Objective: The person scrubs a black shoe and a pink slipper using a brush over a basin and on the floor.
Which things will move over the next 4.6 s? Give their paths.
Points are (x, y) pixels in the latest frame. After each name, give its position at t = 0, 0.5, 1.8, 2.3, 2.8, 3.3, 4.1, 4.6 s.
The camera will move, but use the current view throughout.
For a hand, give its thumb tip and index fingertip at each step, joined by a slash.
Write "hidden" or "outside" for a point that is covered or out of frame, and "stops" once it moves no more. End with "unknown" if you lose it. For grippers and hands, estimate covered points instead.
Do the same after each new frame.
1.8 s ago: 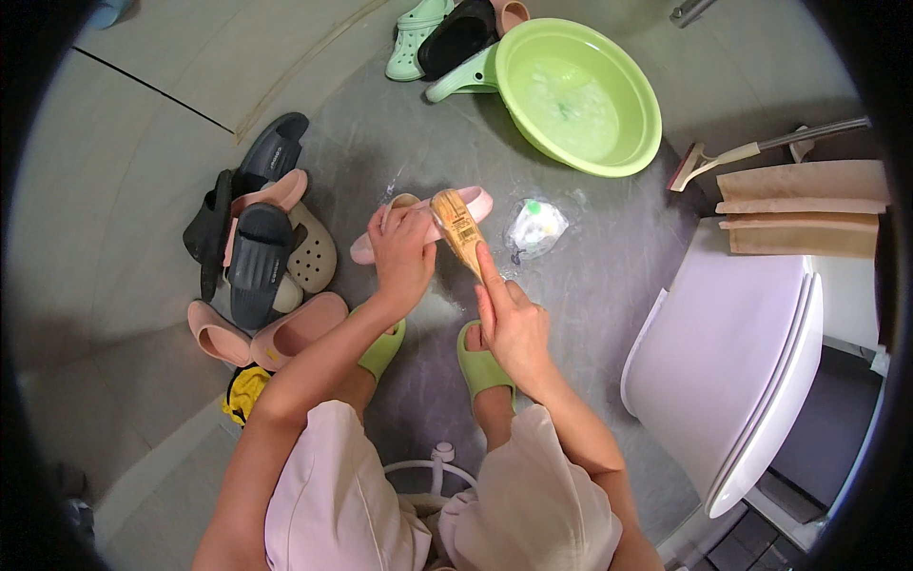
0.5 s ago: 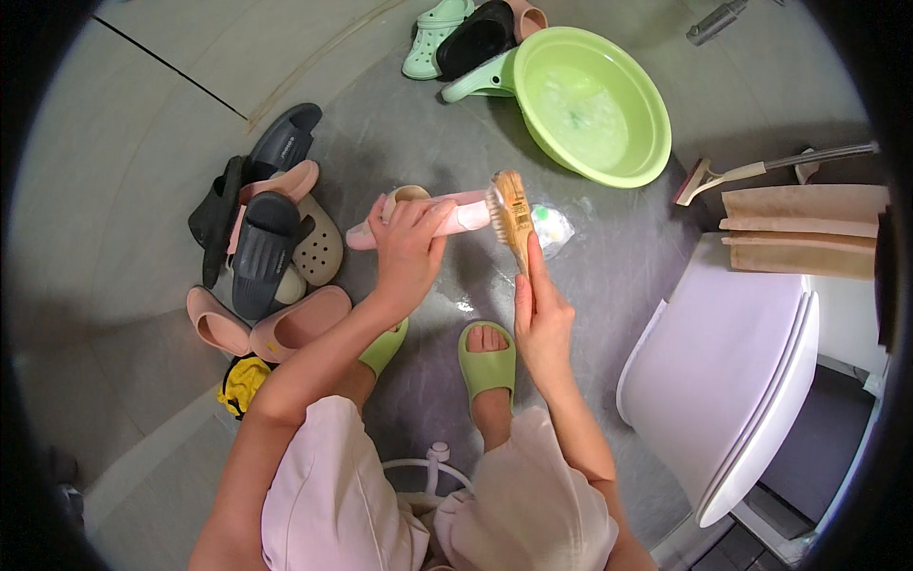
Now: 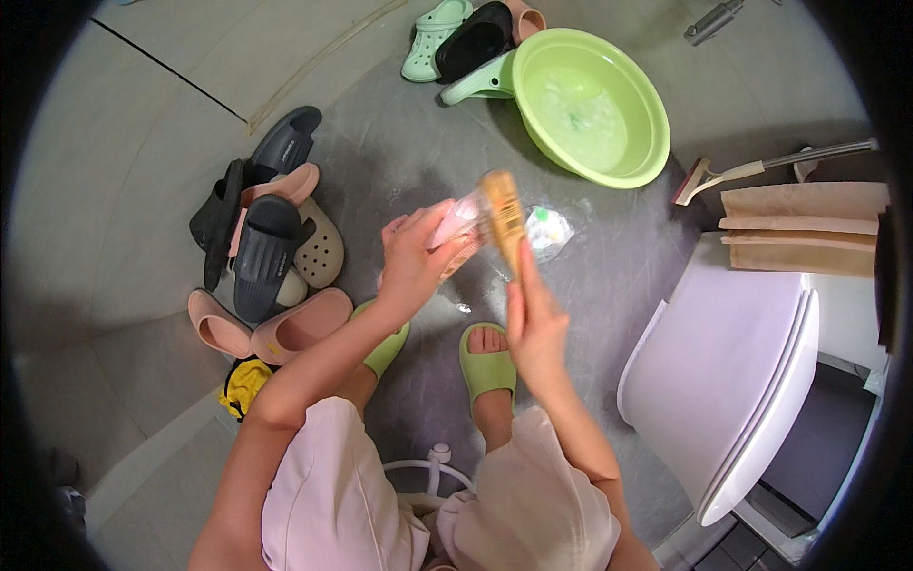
pink slipper with cream strap: (451, 226) (442, 231) (451, 216) (454, 202) (477, 205) (462, 213) (461, 208) (480, 211)
wooden scrub brush: (505, 223) (483, 231) (506, 226) (471, 242) (477, 242) (501, 228) (489, 227) (460, 245)
left hand: (461, 240)/(455, 205) (463, 241)/(453, 215) (441, 233)/(447, 213) (442, 235)/(446, 217) (444, 236)/(450, 213) (442, 234)/(441, 220) (437, 230)/(426, 220) (436, 239)/(428, 225)
right hand: (510, 288)/(527, 242) (503, 290)/(519, 244) (503, 293)/(519, 245) (497, 303)/(509, 255) (497, 304)/(509, 255) (504, 291)/(520, 244) (498, 292)/(506, 245) (492, 299)/(499, 252)

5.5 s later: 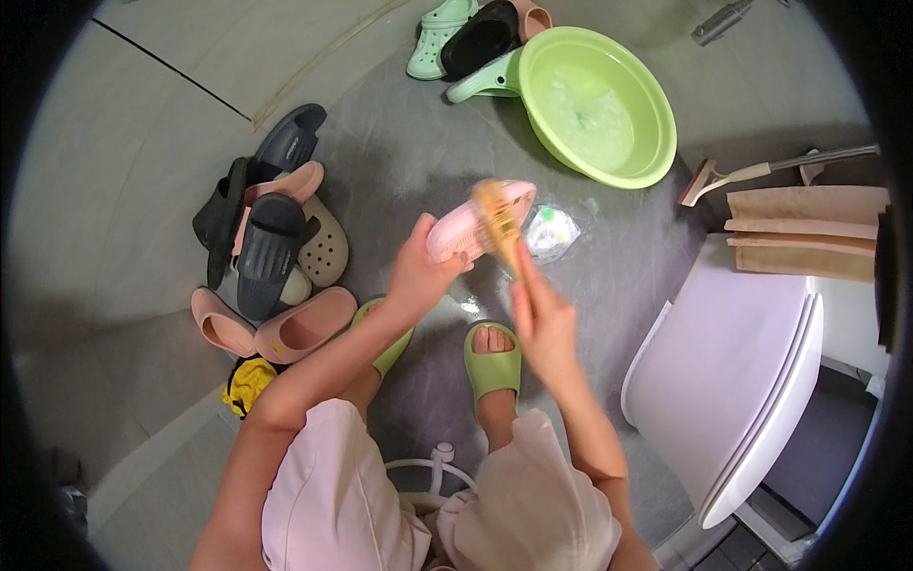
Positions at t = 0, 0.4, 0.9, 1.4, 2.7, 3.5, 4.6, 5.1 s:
pink slipper with cream strap: (475, 223) (480, 213) (457, 231) (458, 237) (466, 231) (444, 224) (448, 226) (470, 203)
wooden scrub brush: (499, 227) (463, 243) (484, 234) (474, 241) (462, 251) (487, 231) (514, 229) (464, 251)
left hand: (469, 250)/(451, 235) (464, 250)/(452, 234) (453, 256)/(440, 245) (440, 264)/(438, 239) (443, 257)/(436, 244) (423, 251)/(418, 233) (435, 253)/(427, 235) (447, 232)/(456, 214)
right hand: (514, 289)/(524, 243) (498, 301)/(505, 254) (497, 284)/(504, 246) (494, 286)/(499, 249) (481, 291)/(485, 254) (498, 285)/(506, 246) (534, 277)/(549, 236) (496, 303)/(501, 261)

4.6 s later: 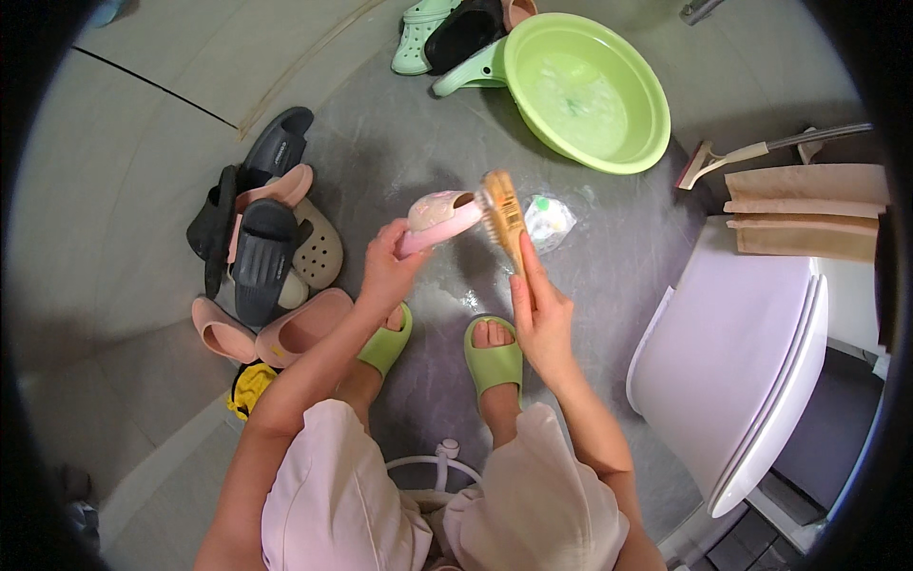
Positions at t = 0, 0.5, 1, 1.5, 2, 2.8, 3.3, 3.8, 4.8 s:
pink slipper with cream strap: (441, 221) (461, 197) (456, 191) (452, 217) (454, 215) (450, 191) (444, 203) (450, 208) (427, 220)
wooden scrub brush: (506, 221) (456, 246) (529, 212) (479, 222) (499, 215) (464, 236) (486, 228) (496, 221) (475, 231)
left hand: (429, 250)/(420, 231) (439, 228)/(448, 209) (435, 199)/(452, 186) (442, 223)/(455, 217) (439, 221)/(450, 209) (443, 222)/(447, 202) (432, 205)/(453, 194) (417, 204)/(458, 197) (442, 221)/(467, 215)
right hand: (529, 270)/(543, 227) (492, 297)/(495, 255) (516, 274)/(538, 232) (485, 284)/(500, 238) (493, 283)/(510, 236) (487, 295)/(498, 249) (500, 287)/(516, 242) (490, 292)/(504, 247) (495, 291)/(508, 245)

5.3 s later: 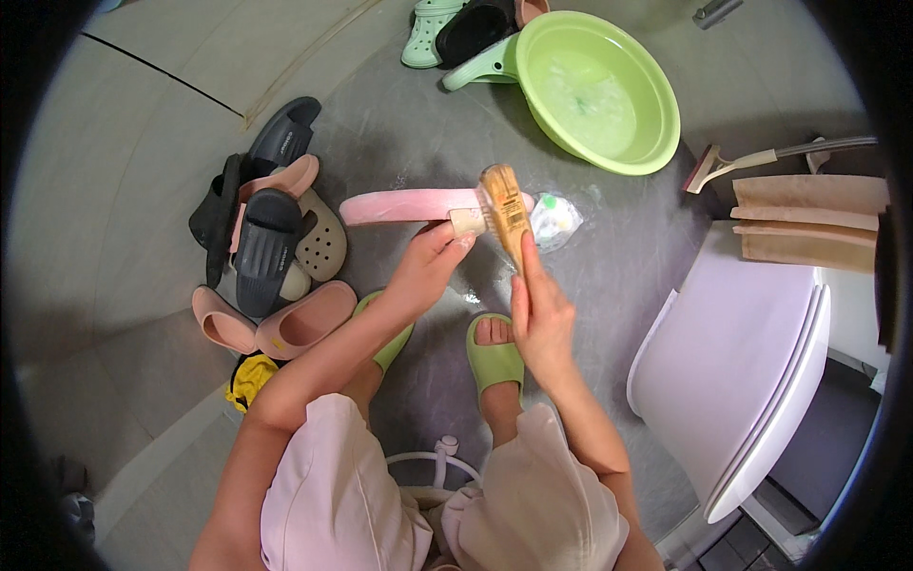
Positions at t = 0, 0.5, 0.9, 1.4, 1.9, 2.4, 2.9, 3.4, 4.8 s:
pink slipper with cream strap: (435, 208) (437, 203) (445, 204) (451, 214) (454, 232) (447, 234) (441, 217) (447, 214) (449, 213)
wooden scrub brush: (508, 216) (527, 209) (535, 210) (530, 215) (499, 216) (500, 216) (503, 222) (485, 209) (494, 187)
left hand: (466, 241)/(479, 232) (451, 228)/(465, 216) (439, 218)/(452, 200) (424, 212)/(438, 199) (450, 219)/(461, 207) (446, 222)/(454, 208) (439, 237)/(436, 203) (439, 249)/(428, 197) (438, 250)/(427, 196)
right hand: (506, 286)/(522, 239) (530, 274)/(546, 230) (541, 272)/(558, 226) (533, 279)/(551, 231) (512, 273)/(522, 230) (511, 273)/(520, 231) (506, 260)/(517, 227) (501, 246)/(505, 216) (501, 223)/(506, 192)

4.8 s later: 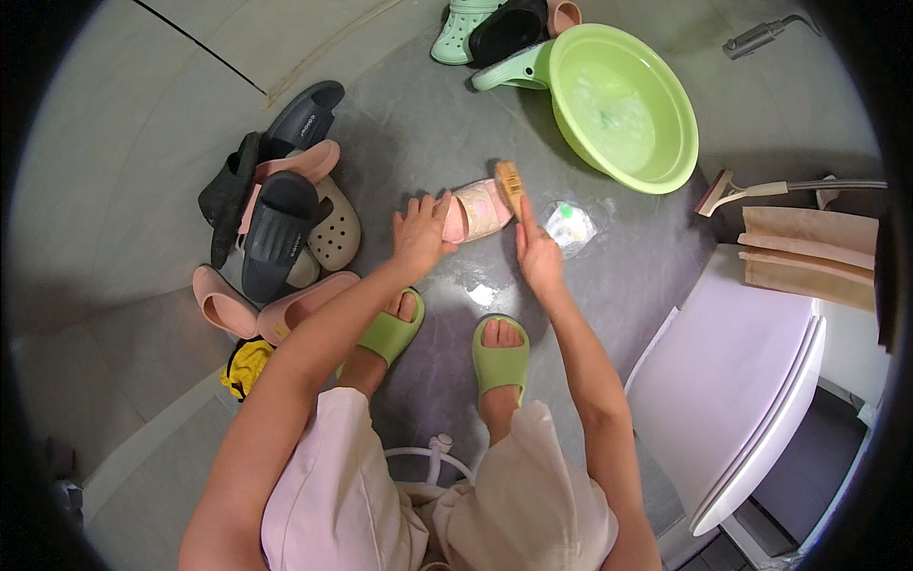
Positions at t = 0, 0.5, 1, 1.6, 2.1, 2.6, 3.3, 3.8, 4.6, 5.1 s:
pink slipper with cream strap: (465, 213) (464, 213) (453, 204) (486, 229) (482, 234) stops
wooden scrub brush: (512, 191) (508, 190) (530, 217) (511, 240) (495, 240) (491, 244) (501, 256) (494, 253) (523, 251) (488, 251)
left hand: (450, 249)/(445, 193) (450, 249)/(445, 193) (458, 244)/(426, 198) (469, 221)/(493, 186) (462, 248)/(483, 213) stops
right hand: (515, 228)/(524, 197) (515, 227)/(521, 197) (533, 251)/(545, 225) (538, 268)/(539, 259) (505, 253)/(510, 244) (501, 252)/(502, 252) (521, 271)/(518, 282) (508, 263)/(507, 273) (548, 275)/(549, 273) (499, 257)/(502, 255)

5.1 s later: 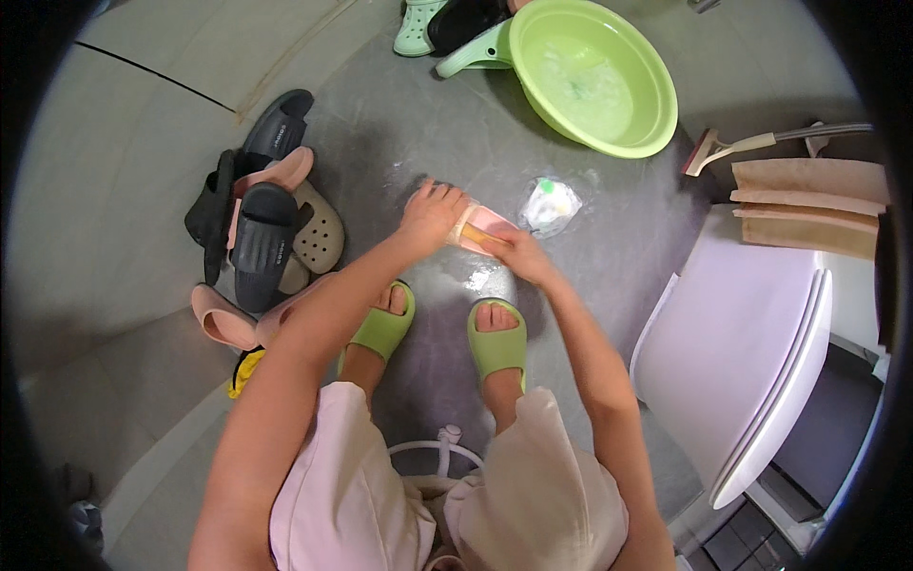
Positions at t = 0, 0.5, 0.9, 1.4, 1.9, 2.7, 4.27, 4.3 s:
wooden scrub brush: (478, 236) (427, 202) (522, 255) (524, 250) (474, 218) (473, 224) (491, 194) (500, 190)
left hand: (449, 232)/(468, 197) (467, 224)/(471, 199) (472, 222)/(477, 199) (459, 221)/(477, 197) (450, 253)/(440, 194) stops
right hand: (489, 240)/(493, 239) (473, 235)/(480, 241) (547, 266)/(559, 281) (551, 269)/(553, 283) (494, 250)/(500, 227) (498, 255)/(490, 229) (502, 235)/(502, 206) (504, 234)/(504, 205)

